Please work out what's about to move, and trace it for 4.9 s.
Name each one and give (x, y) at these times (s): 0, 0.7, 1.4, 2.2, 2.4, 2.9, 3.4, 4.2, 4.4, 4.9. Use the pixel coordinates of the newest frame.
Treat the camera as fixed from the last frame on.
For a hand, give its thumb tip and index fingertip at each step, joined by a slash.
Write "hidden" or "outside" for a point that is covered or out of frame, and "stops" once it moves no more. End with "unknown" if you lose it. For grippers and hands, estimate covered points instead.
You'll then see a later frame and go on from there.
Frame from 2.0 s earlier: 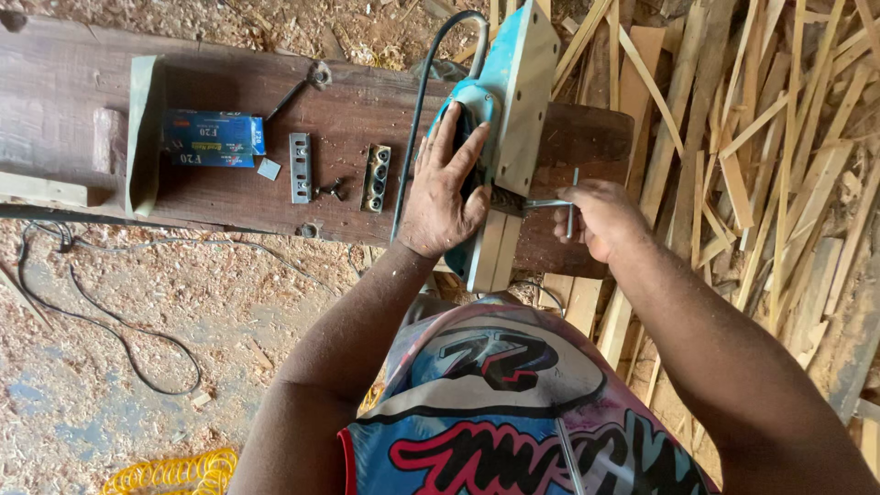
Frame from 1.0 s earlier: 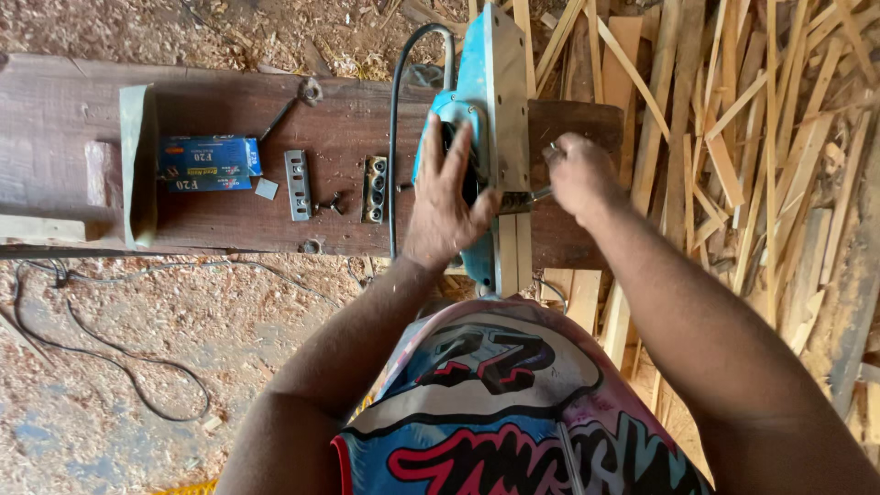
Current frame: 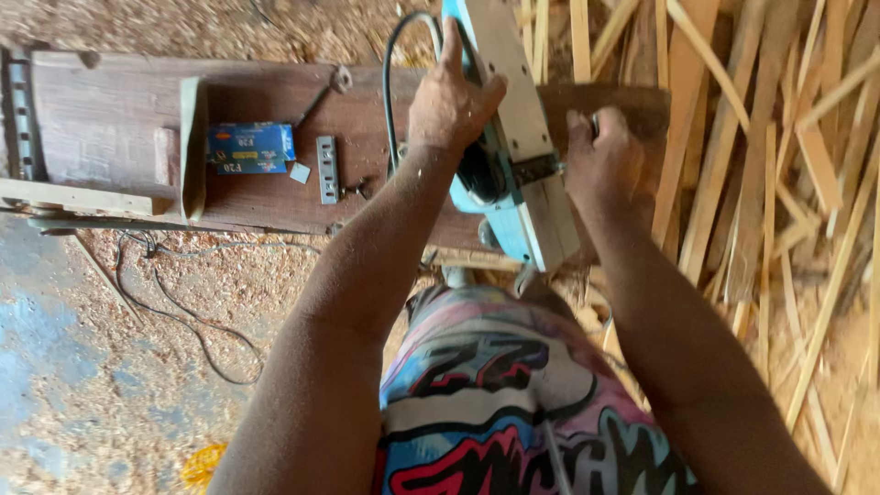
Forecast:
turquoise electric hand planer: (509, 138) (510, 136) (511, 132) (446, 150) (445, 146) (444, 146) (469, 145) (496, 144) (501, 143) (481, 141)
metal T-handle socket wrench: (567, 165) (558, 166) (551, 175) (528, 192) (521, 187) (518, 180) (516, 184) (522, 186) stops
left hand: (496, 79)/(441, 13) (520, 88)/(486, 10) (508, 87)/(501, 18) (441, 183)/(432, 123) (442, 181)/(434, 122) (443, 178)/(435, 123) (469, 149)/(434, 85) (511, 116)/(484, 21) (514, 108)/(490, 9) (496, 107)/(477, 18)
right hand: (577, 113)/(593, 133) (561, 114)/(572, 127) (539, 158)/(560, 179) (516, 177)/(507, 177) (504, 175)/(501, 184) (518, 134)/(523, 145) (510, 119)/(523, 138) (525, 141)/(538, 159) (514, 154)/(536, 178) (525, 199)/(519, 191)

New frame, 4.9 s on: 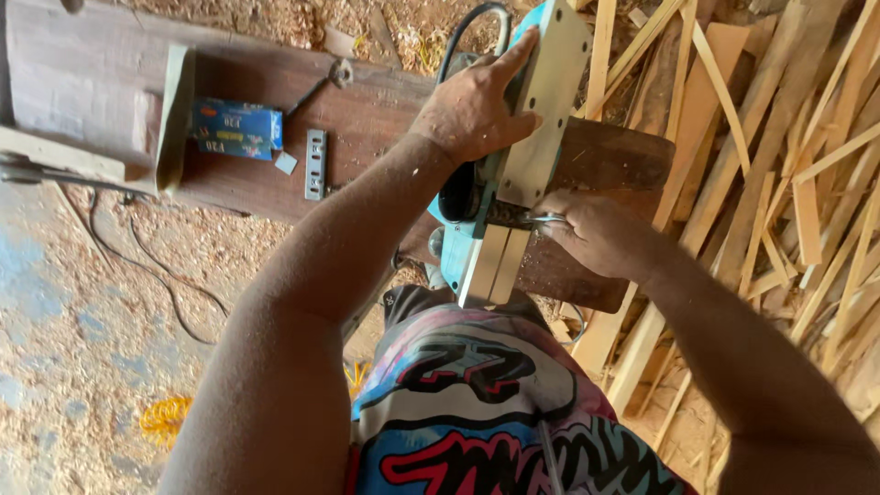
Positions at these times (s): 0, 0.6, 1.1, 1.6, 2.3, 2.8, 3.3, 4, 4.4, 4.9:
turquoise electric hand planer: (509, 158) (488, 166) (466, 168) (461, 166) (516, 163) (515, 161) (473, 174) (426, 171) (428, 177) (478, 164)
metal T-handle socket wrench: (550, 219) (564, 239) (552, 223) (551, 207) (538, 212) (529, 212) (509, 220) (509, 209) (494, 213) (494, 223)
left hand: (531, 125)/(530, 24) (473, 193)/(487, 113) (462, 212)/(474, 155) (470, 206)/(481, 156) (524, 91)/outside (532, 96)/outside (492, 91)/(453, 3) (445, 232)/(436, 160) (451, 221)/(430, 151) (495, 108)/(454, 6)
right hand: (545, 230)/(540, 220) (550, 237)/(539, 238) (528, 225)/(530, 220) (541, 161)/(539, 162) (541, 138)/(562, 154) (534, 145)/(551, 161) (514, 217)/(514, 222) (503, 198)/(515, 204) (484, 152)/(495, 178) (485, 159)/(506, 186)

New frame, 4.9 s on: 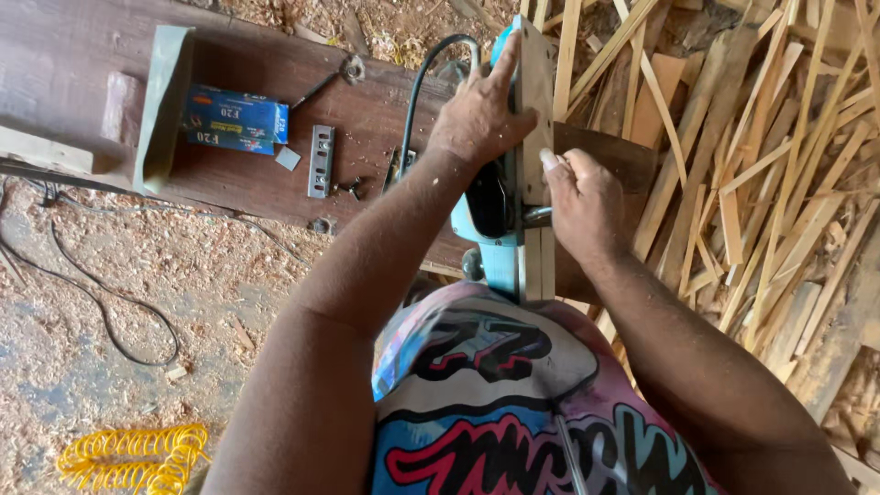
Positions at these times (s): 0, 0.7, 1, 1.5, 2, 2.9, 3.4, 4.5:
turquoise electric hand planer: (512, 165) (518, 163) (510, 166) (480, 162) (490, 149) (486, 152) (491, 143) (490, 155)
metal T-handle socket wrench: (545, 213) (548, 206) (536, 214) (527, 234) (543, 206) (562, 203) (553, 208) (545, 206)
left hand: (532, 114)/(509, 20) (536, 130)/(521, 23) (526, 135)/(522, 30) (482, 205)/(474, 141) (488, 197)/(477, 136) (489, 200)/(484, 143) stops
right hand: (544, 154)/(555, 180) (538, 158)/(568, 181) (538, 220)/(550, 217) (538, 235)/(524, 225) (545, 204)/(534, 201) (551, 204)/(533, 198) (550, 197)/(539, 205) (532, 196)/(525, 200)

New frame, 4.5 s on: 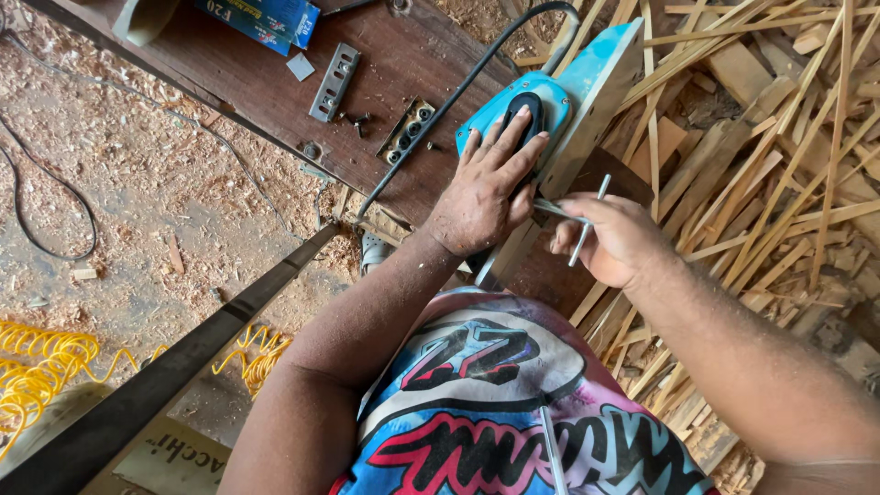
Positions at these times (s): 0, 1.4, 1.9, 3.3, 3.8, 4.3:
metal T-handle socket wrench: (576, 217) (577, 219) (579, 236) (584, 237) (581, 250) (588, 233)
right hand: (568, 203)/(558, 206) (560, 208)/(548, 210) (575, 207)/(574, 205) (574, 220)/(564, 219) (572, 224)/(563, 215) (585, 216)/(571, 214)

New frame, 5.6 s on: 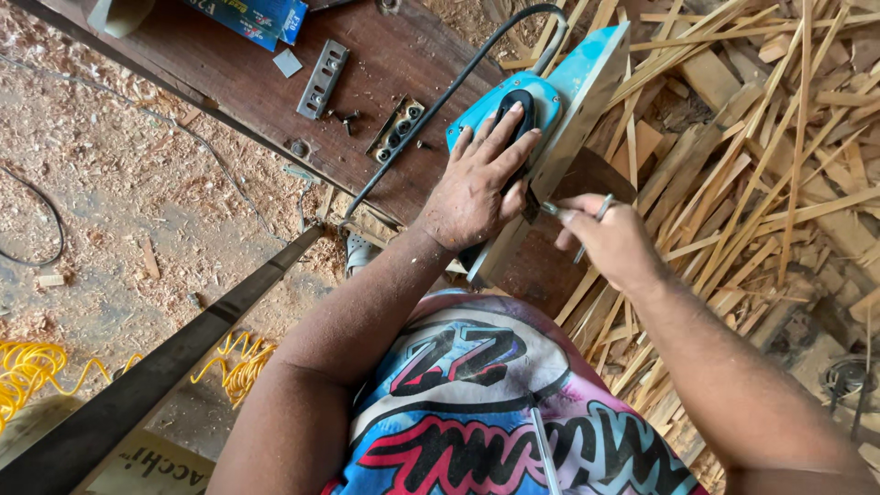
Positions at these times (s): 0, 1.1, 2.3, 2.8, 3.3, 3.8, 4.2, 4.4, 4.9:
turquoise electric hand planer: (536, 146) (541, 138) (545, 144) (538, 143) (552, 133) (555, 136) (564, 138) stops
metal T-handle socket wrench: (580, 221) (552, 240) hidden hidden hidden hidden hidden hidden hidden
left hand: (519, 186)/(535, 128) (515, 183)/(534, 123) (533, 171)/(551, 119) (531, 163)/(550, 109) (544, 161)/(565, 108) (553, 155)/(568, 101) stops
right hand: (566, 213)/(554, 211) (550, 219)/(544, 213) (559, 196)/(553, 191) (561, 188)/(550, 189) (575, 186)/(574, 181) (575, 181)/(570, 181) (568, 174)/(563, 178) (576, 164)/(566, 161) (575, 166)/(569, 162)

